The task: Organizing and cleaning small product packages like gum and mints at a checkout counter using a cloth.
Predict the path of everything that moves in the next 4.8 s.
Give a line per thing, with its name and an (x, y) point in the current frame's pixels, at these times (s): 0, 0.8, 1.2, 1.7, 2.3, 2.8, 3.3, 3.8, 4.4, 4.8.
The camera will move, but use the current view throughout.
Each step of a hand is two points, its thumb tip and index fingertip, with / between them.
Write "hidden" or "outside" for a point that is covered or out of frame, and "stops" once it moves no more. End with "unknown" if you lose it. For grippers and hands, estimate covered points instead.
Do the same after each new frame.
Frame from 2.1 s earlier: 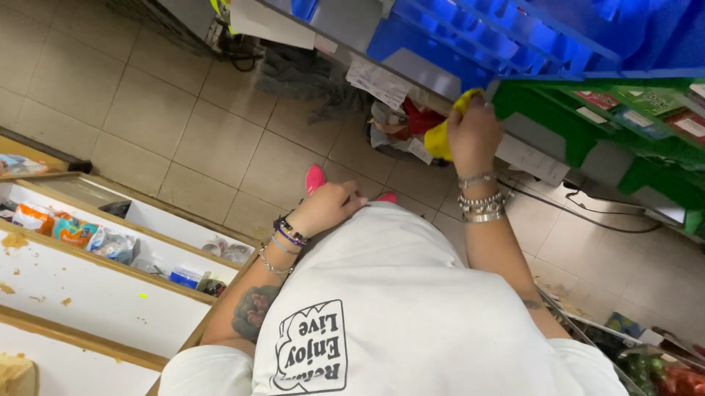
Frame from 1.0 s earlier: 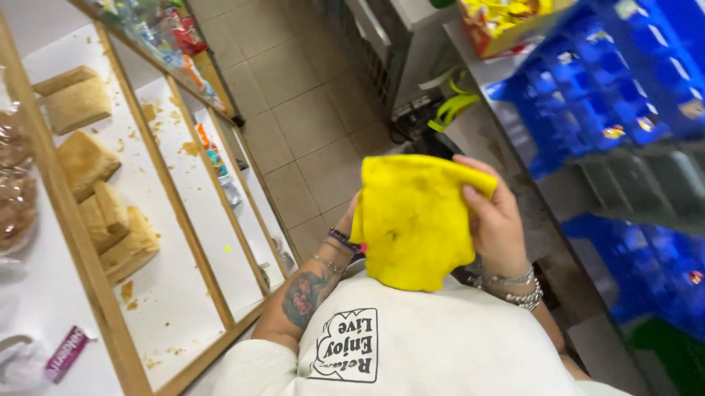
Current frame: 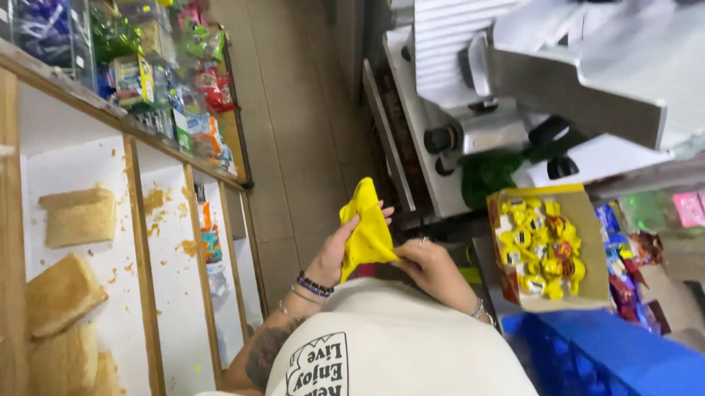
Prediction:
yellow cleaning cloth: (366, 229) (315, 48) outside outside outside outside outside outside outside outside
left hand: (360, 215)/(379, 202) (237, 22)/(237, 22) outside outside outside outside outside outside outside outside
right hand: (395, 264)/(393, 258) (321, 13)/(305, 23) outside outside outside outside outside outside outside outside

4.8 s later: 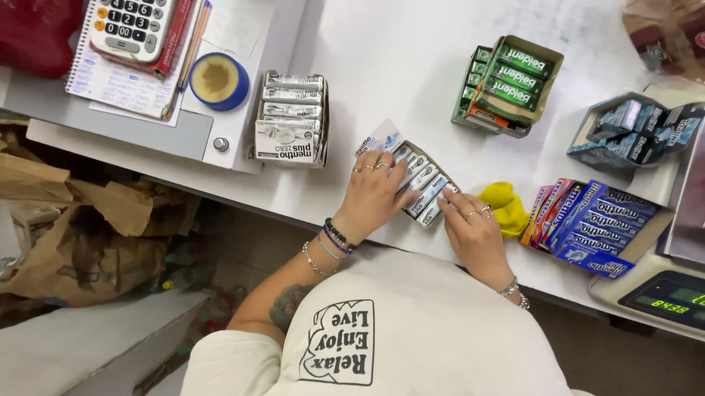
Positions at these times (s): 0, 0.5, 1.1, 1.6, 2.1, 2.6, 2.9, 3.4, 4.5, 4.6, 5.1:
yellow cleaning cloth: (506, 207) (506, 207) (506, 207) (506, 207) (506, 207) (506, 207) (506, 207) (506, 207) (487, 168) (460, 183) (477, 170)
white and light blue Mentho Plus cardboard box: (416, 179) (404, 176) (408, 172) (405, 160) (412, 156) (403, 149) (399, 151) (421, 93) (414, 70) stops
left hand: (418, 195)/(405, 162) (414, 215)/(419, 153) (411, 190)/(406, 140) (377, 165)/(362, 132) (414, 194)/(407, 156) (422, 203)/(415, 166) (420, 196)/(397, 149) (411, 183)/(367, 137) (410, 194)/(411, 189) stops
right hand: (448, 212)/(438, 201) (427, 235)/(458, 180) (406, 211)/(449, 172) (415, 210)/(425, 188) (423, 217)/(432, 177) (414, 189)/(405, 172) (416, 194)/(398, 182) (425, 132)/(444, 103) (481, 192)/(470, 177) (466, 206)/(448, 182) (481, 187)/(468, 169)

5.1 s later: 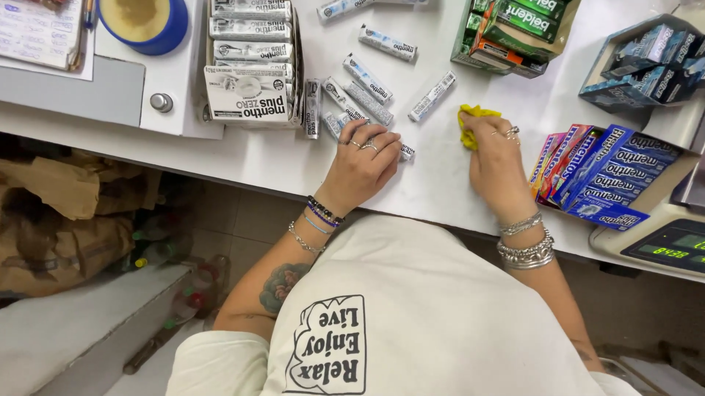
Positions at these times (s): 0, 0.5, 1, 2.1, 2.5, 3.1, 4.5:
yellow cleaning cloth: (474, 123) (481, 131) (453, 145) (465, 129) (465, 133) (477, 115) (496, 198)
left hand: (397, 151)/(399, 146) (397, 147)/(398, 143) (397, 146)/(391, 133) (394, 145)/(391, 143) (388, 141)/(387, 132) (414, 167)/(401, 145) (445, 201)/(456, 161)
right hand: (479, 143)/(464, 122) (492, 149)/(477, 138) (465, 162)/(444, 153) (463, 149)/(449, 134) (464, 158)/(451, 145) (476, 143)/(462, 128) (538, 207)/(538, 182)

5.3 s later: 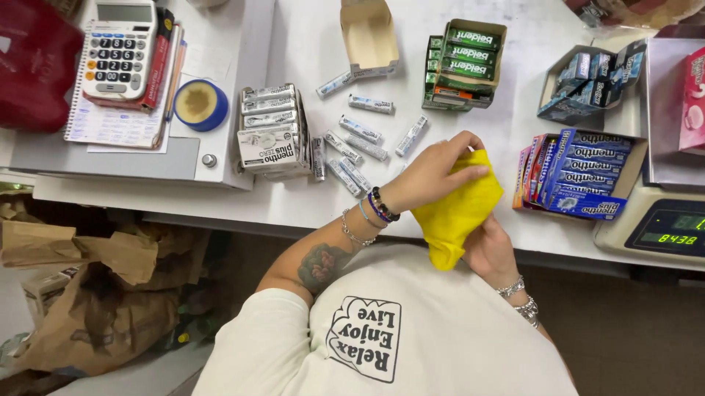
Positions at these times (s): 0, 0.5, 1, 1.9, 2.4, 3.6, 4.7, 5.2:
yellow cleaning cloth: (457, 209) (496, 212) (508, 224) (494, 205) (460, 228) (527, 228) (485, 225) (497, 220)
white and light blue Mentho Plus cardboard box: (369, 38) (371, 30) (441, 157) (490, 174) (486, 162) (460, 166) (468, 174) (462, 159)
left hand: (488, 168)/(482, 152) (357, 70)/(357, 72) (437, 225)/(405, 168) (445, 224)/(450, 195) (442, 212)/(456, 186) (432, 224)/(420, 143) (433, 172)/(437, 163) (400, 144)/(401, 135)
right hand: (485, 207)/(466, 192) (523, 205)/(503, 193) (529, 238)/(529, 215) (502, 198)/(519, 187) (457, 220)/(451, 201) (548, 233)/(541, 214) (491, 207)/(485, 176) (548, 214)/(520, 196)

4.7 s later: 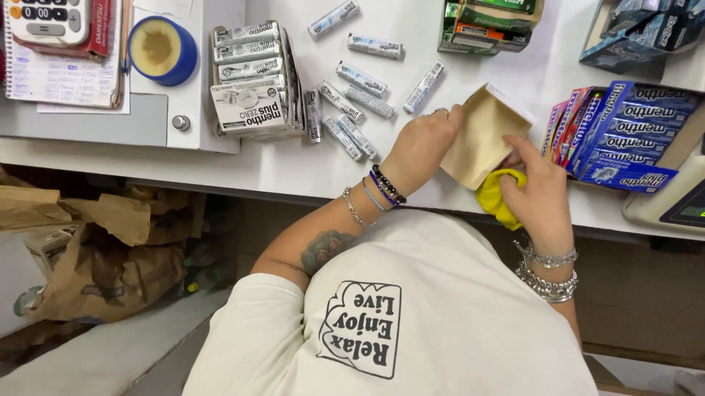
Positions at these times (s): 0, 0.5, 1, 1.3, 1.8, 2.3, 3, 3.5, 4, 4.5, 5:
yellow cleaning cloth: (499, 196) (515, 192) (474, 200) (485, 196) (475, 204) (500, 201) (475, 206) (488, 208) (475, 202) (474, 199) (493, 204)
white and light blue Mentho Plus cardboard box: (486, 136) (481, 118) (481, 118) (481, 118) (481, 118) (481, 118) (481, 118) (481, 118) (509, 121) (524, 134) (528, 130)
white and blue mint roll: (424, 87) (428, 80) (512, 162) (535, 163) (515, 166) (498, 227) (478, 179) (492, 134) (517, 119) (529, 118) (529, 118)
left hand: (444, 131)/(450, 121) (406, 97)/(408, 87) (485, 192)/(524, 127) (464, 183)/(551, 141) (471, 189)/(548, 127) (492, 250)/(551, 164) (480, 220)/(499, 150) (497, 152)/(484, 96) (524, 132)/(494, 93) (478, 147)/(496, 127) (434, 140)/(447, 113)
right hand: (509, 175)/(505, 138) (577, 188)/(546, 165) (501, 208)/(502, 148) (497, 186)/(506, 152) (459, 213)/(484, 157) (535, 185)/(519, 184) (476, 195)/(466, 206) (489, 198)/(500, 155) (475, 191)/(479, 170) (474, 190)/(479, 175) (502, 192)/(500, 160)

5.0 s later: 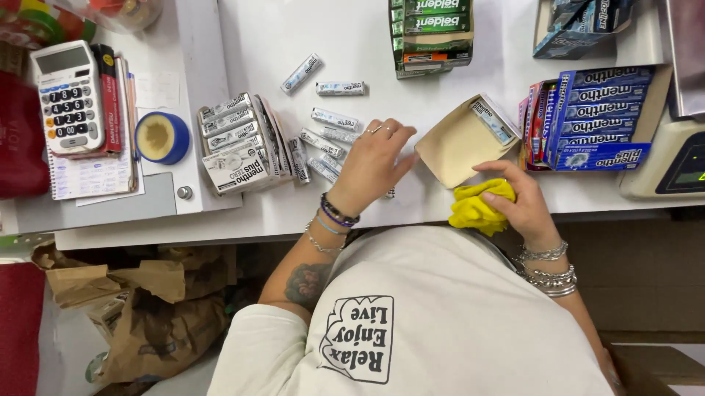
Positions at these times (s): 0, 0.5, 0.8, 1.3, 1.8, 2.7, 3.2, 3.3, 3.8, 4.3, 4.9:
yellow cleaning cloth: (481, 206) (502, 175) (458, 190) (466, 195) (490, 209) (493, 201) (503, 202) (510, 197) (503, 200) (458, 200) (460, 230)
white and blue mint roll: (390, 187) (396, 159) (454, 162) (464, 216) (456, 163) (481, 135) (481, 128) stops
white and blue mint roll: (339, 135) (339, 135) (339, 135) (339, 135) (339, 135) (339, 135) (339, 135) (339, 135) (351, 139) (427, 185) (448, 255)
left hand: (410, 157)/(414, 131) (413, 188)/(392, 123) (466, 197)/(456, 135) (475, 230)/(463, 149) (449, 190)/(475, 134) (455, 127)/(461, 128) (445, 133)/(435, 122) (396, 134)/(382, 130) (370, 146)/(333, 128) (454, 223)/(434, 155) (471, 269)/(453, 191)
right hand: (486, 193)/(479, 163) (555, 182)/(507, 152) (446, 188)/(467, 136) (490, 150)/(461, 178) (505, 189)/(494, 206) (509, 185)/(498, 190) (520, 187)/(513, 189) (549, 184)/(519, 182) (535, 206)/(496, 186) (465, 211)/(454, 178) (481, 204)/(437, 215)

